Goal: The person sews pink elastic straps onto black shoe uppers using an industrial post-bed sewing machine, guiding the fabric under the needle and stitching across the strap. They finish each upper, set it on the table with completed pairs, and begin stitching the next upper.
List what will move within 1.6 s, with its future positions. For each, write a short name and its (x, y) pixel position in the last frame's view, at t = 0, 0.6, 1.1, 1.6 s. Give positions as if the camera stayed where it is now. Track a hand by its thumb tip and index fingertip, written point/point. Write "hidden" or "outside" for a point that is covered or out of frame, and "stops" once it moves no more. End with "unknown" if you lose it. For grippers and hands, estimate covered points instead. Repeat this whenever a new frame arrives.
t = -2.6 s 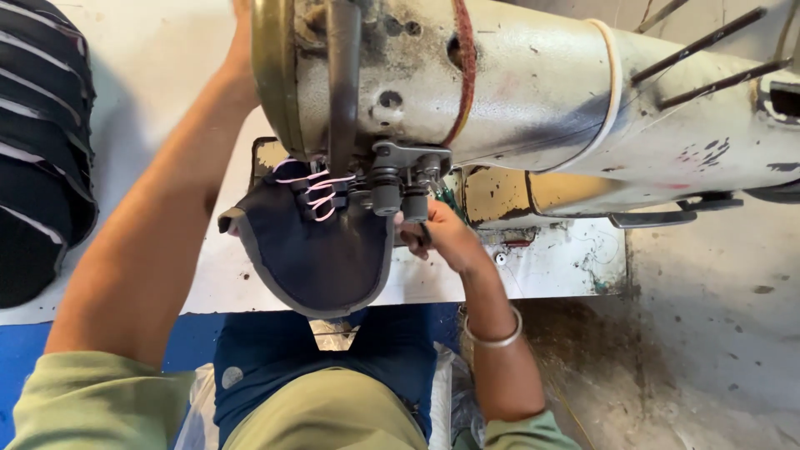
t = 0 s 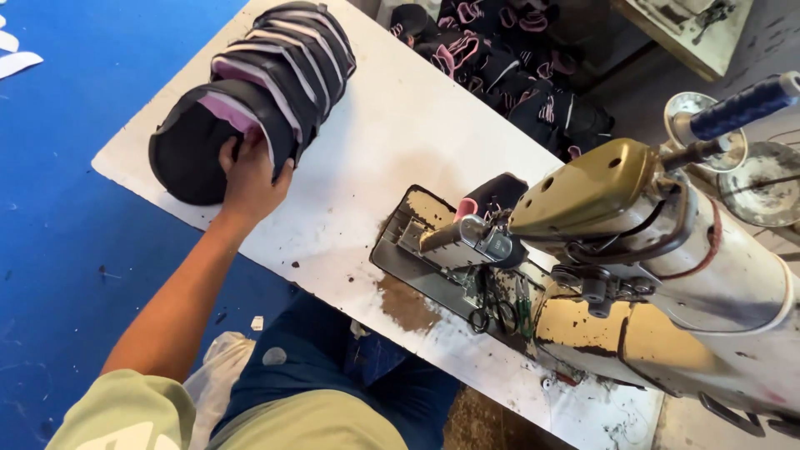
black shoe upper with pink straps: (206, 140) (363, 263) (381, 281) (418, 311)
left hand: (290, 163)/(265, 128) (320, 265)/(326, 260) (369, 257)/(374, 220) (387, 356)/(433, 347)

